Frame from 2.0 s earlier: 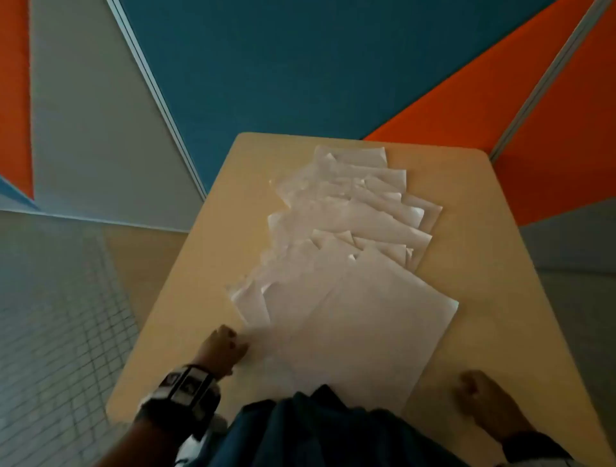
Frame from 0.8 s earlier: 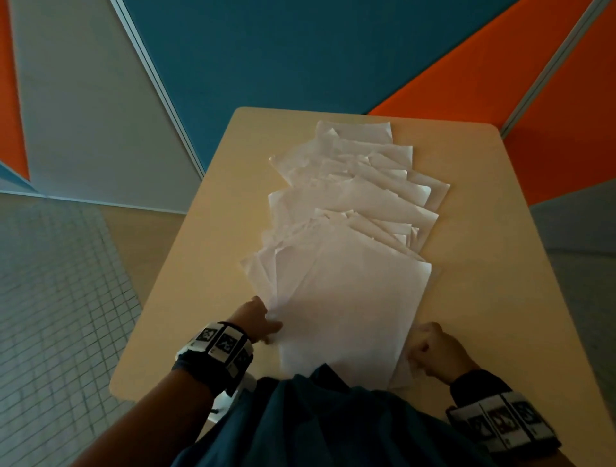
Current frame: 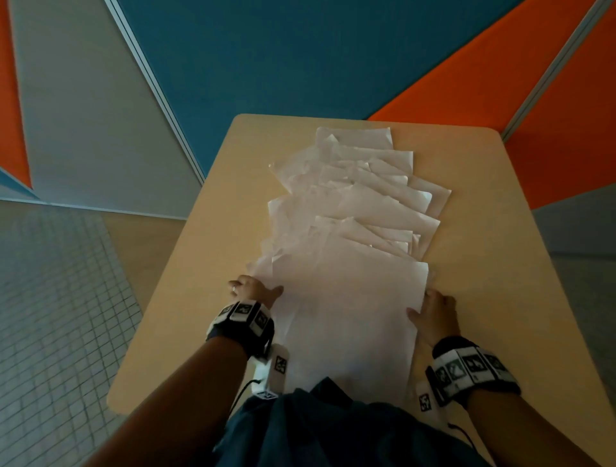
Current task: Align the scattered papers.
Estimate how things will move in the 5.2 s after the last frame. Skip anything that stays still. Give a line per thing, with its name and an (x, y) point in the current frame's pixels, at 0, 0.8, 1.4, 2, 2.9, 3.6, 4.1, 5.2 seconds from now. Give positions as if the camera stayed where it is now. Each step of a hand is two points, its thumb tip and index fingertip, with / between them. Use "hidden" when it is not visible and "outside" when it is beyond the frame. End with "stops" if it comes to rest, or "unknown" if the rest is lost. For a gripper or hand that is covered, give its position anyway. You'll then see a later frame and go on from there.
stack of white paper sheets: (350, 268) (348, 267) (348, 267) (344, 270) (355, 254) (350, 254) (352, 260) (353, 247)
left hand: (283, 288)/(237, 279) (302, 311)/(267, 297) (306, 306)/(272, 292) (296, 281)/(264, 259) (314, 242)/(298, 231) (303, 259)/(282, 240) (310, 280)/(281, 257) (320, 218)/(301, 213)
right hand: (405, 313)/(424, 299) (405, 338)/(421, 330) (394, 332)/(416, 330) (404, 301)/(424, 297) (396, 258)/(410, 247) (395, 271)/(414, 257) (389, 301)/(412, 285) (393, 230)/(409, 234)

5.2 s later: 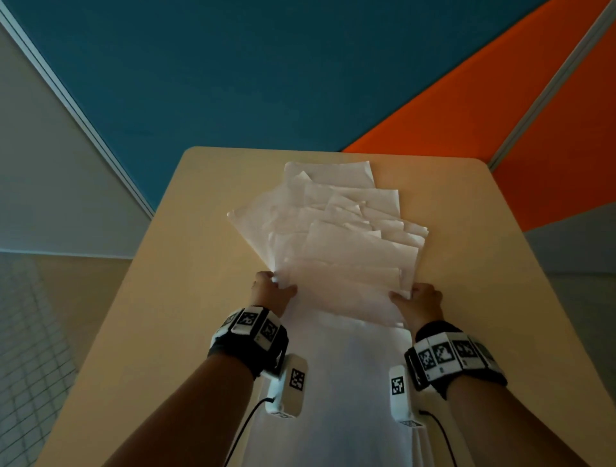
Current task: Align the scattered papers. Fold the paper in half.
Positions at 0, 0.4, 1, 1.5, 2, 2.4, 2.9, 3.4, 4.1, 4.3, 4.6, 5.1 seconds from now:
stack of white paper sheets: (339, 318) (343, 299) (338, 277) (341, 274) (339, 273) (338, 277) (338, 305) (335, 342) (337, 348) (337, 346) (338, 335) (337, 309)
left hand: (295, 286)/(270, 277) (293, 263)/(265, 256) (289, 233)/(263, 236) (294, 221)/(265, 218) (303, 221)/(274, 207) unknown
right hand: (386, 294)/(404, 295) (391, 276)/(407, 267) (386, 251)/(402, 241) (391, 233)/(400, 229) (385, 227)/(398, 214) (395, 275)/(405, 248) (395, 335)/(400, 324) (388, 381)/(401, 361) outside/(393, 437) outside outside/(353, 464) outside/(347, 419)

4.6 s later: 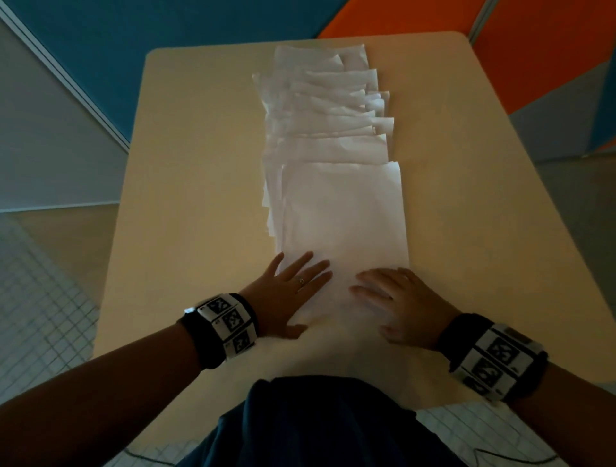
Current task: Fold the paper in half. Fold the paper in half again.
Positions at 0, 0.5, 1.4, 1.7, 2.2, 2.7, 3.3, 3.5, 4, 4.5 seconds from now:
stack of white paper sheets: (335, 195) (331, 177) (330, 143) (331, 130) (330, 151) (326, 154) (333, 214) (331, 226) (336, 215) (336, 182)
left hand: (304, 334)/(317, 278) (313, 287)/(331, 229) (309, 229)/(312, 181) (326, 188)/(297, 148) (277, 155)/(256, 155) (285, 155)/(265, 156) (278, 219)/(265, 208) (277, 232)/(255, 215) (280, 171)/(253, 175) (322, 119)/(314, 91)
right hand: (383, 333)/(358, 291) (382, 302)/(350, 263) (381, 250)/(348, 213) (371, 191)/(350, 166) (376, 159)/(387, 151) (372, 161)/(386, 145) (380, 228)/(396, 200) (389, 236)/(404, 221) (382, 178)/(395, 171) (373, 206)/(390, 157)

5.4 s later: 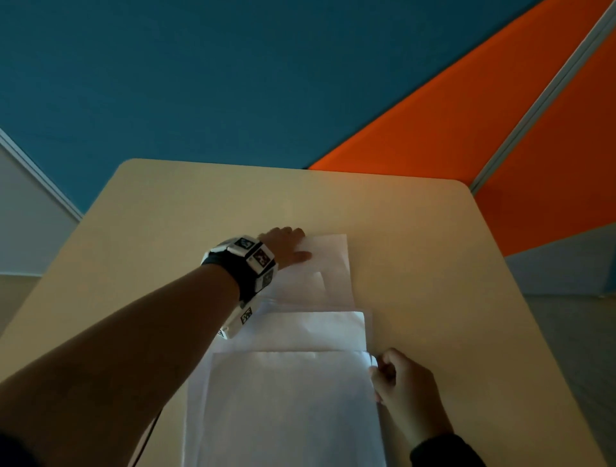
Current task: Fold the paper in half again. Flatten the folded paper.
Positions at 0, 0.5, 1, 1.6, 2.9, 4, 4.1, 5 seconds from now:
stack of white paper sheets: (289, 371) (282, 391) (284, 423) outside (277, 466) (271, 454) (277, 450) outside
left hand: (309, 252)/(298, 237) (305, 274)/(293, 260) (309, 300)/(293, 276) (299, 324)/(286, 282) (303, 320)/(286, 299) (205, 398)/(153, 392) (215, 395)/(176, 393) (203, 457)/(210, 452)
right hand: (369, 369)/(382, 384) (362, 399)/(384, 416) (371, 401)/(379, 411) outside outside (339, 417)/(382, 398) (338, 416)/(382, 396) (340, 438)/(348, 414)

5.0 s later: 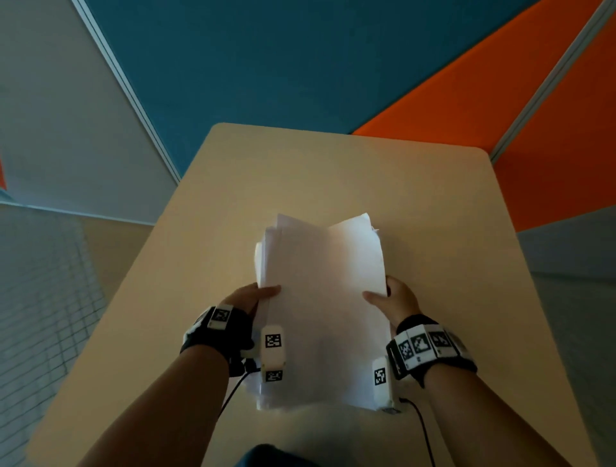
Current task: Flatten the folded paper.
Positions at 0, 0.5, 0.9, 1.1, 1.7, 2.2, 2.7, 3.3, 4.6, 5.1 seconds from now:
stack of white paper sheets: (323, 313) (351, 154) (335, 233) (330, 238) (325, 230) (336, 241) (341, 237) (333, 238) (344, 230) (352, 229)
left hand: (279, 289)/(282, 293) (292, 179)/(287, 158) (285, 221)/(280, 203) (282, 217)/(273, 193) (279, 131)/(266, 142) (255, 154)/(264, 131) (279, 192)/(296, 177) (290, 190)/(291, 171) (307, 209)/(297, 184) (298, 245)/(290, 217)
right hand: (362, 292)/(369, 286) (405, 219)/(419, 201) (383, 267)/(393, 246) (372, 272)/(390, 257) (384, 230)/(406, 193) (412, 218)/(416, 205) (405, 226)/(411, 214) (388, 240)/(402, 192) (387, 238)/(399, 203) (367, 277)/(374, 263)

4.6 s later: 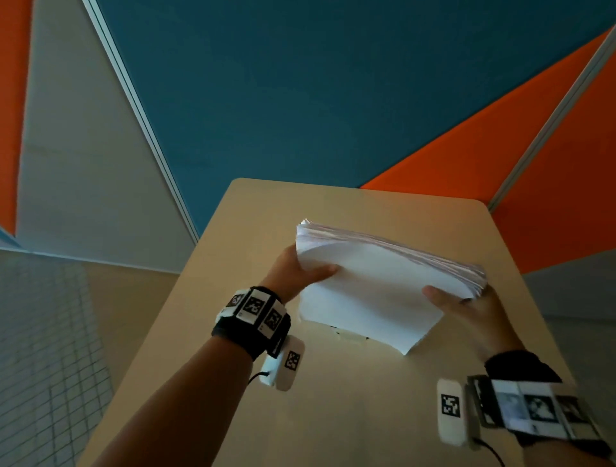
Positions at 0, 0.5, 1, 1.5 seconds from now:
stack of white paper sheets: (378, 286) (377, 281) (365, 252) (345, 288)
left hand: (343, 267)/(332, 243) (325, 297)/(314, 268) (310, 301)/(310, 279) (300, 311)/(298, 312)
right hand: (419, 293)/(429, 262) (395, 328)/(401, 315) (391, 308)/(401, 318) (382, 309)/(391, 311)

